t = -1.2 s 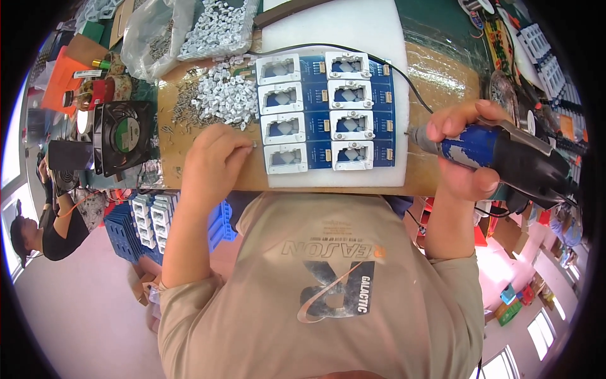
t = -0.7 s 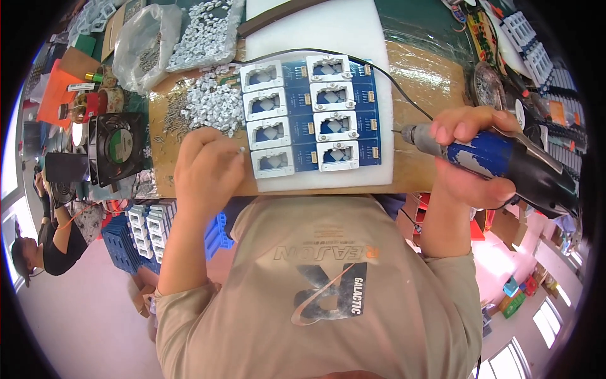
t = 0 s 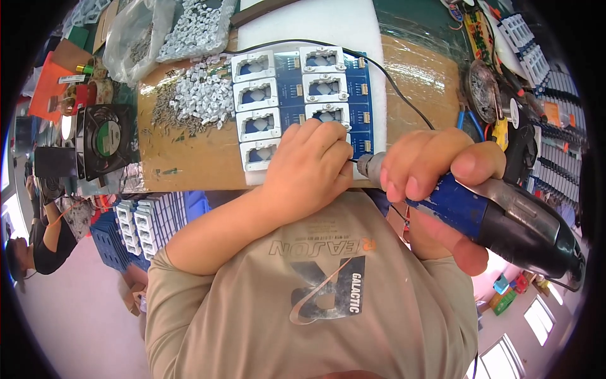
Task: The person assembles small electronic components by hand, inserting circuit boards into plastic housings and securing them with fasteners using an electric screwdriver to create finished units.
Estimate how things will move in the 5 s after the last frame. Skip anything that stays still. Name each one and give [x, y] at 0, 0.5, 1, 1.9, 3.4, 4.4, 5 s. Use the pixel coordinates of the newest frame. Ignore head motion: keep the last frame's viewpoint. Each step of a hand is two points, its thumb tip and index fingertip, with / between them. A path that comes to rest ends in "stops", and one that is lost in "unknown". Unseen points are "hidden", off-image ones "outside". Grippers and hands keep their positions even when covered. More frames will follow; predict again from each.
blue and black electric screwdriver: [478, 214] [448, 231] [471, 197] [467, 110] [467, 108] hidden [471, 108]
left hand: [342, 163]/[345, 154] [340, 164]/[343, 155] [347, 170]/[350, 157] [218, 151]/[210, 141] [212, 127]/[211, 125] [217, 149]/[216, 143] [206, 148]/[203, 145]
right hand: [461, 296]/[468, 166] [399, 305]/[402, 178] [478, 278]/[478, 143] [486, 153]/[451, 65] [485, 153]/[452, 61] unknown

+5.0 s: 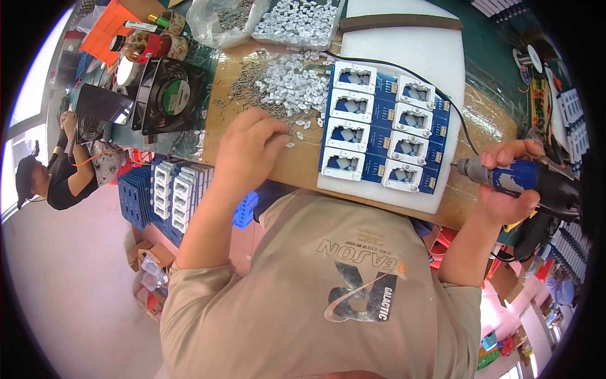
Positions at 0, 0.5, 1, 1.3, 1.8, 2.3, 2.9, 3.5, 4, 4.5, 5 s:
blue and black electric screwdriver: [526, 180] [521, 178] [521, 179] [523, 185] [505, 260] [488, 264] [454, 281] [489, 264] [525, 198] [524, 189] [523, 189]
small white clip with screw: [290, 145] [290, 145] [291, 145] [292, 145] hidden hidden hidden hidden [388, 182] stops
left hand: [284, 137]/[281, 133] [279, 147]/[277, 144] [285, 147]/[281, 144] [285, 151]/[286, 143] [377, 193]/[385, 187] [388, 190]/[389, 182] [388, 188]/[388, 184] [384, 188]/[390, 179] [291, 134]/[291, 129] stops
right hand: [534, 222]/[527, 137] [534, 218]/[525, 139] [532, 225]/[524, 134] [531, 226]/[525, 141] [485, 338]/[529, 234] [461, 332]/[487, 222] [403, 315]/[429, 230] [466, 321]/[490, 209] [532, 242]/[536, 156] [531, 231]/[527, 145] [529, 239]/[527, 145]

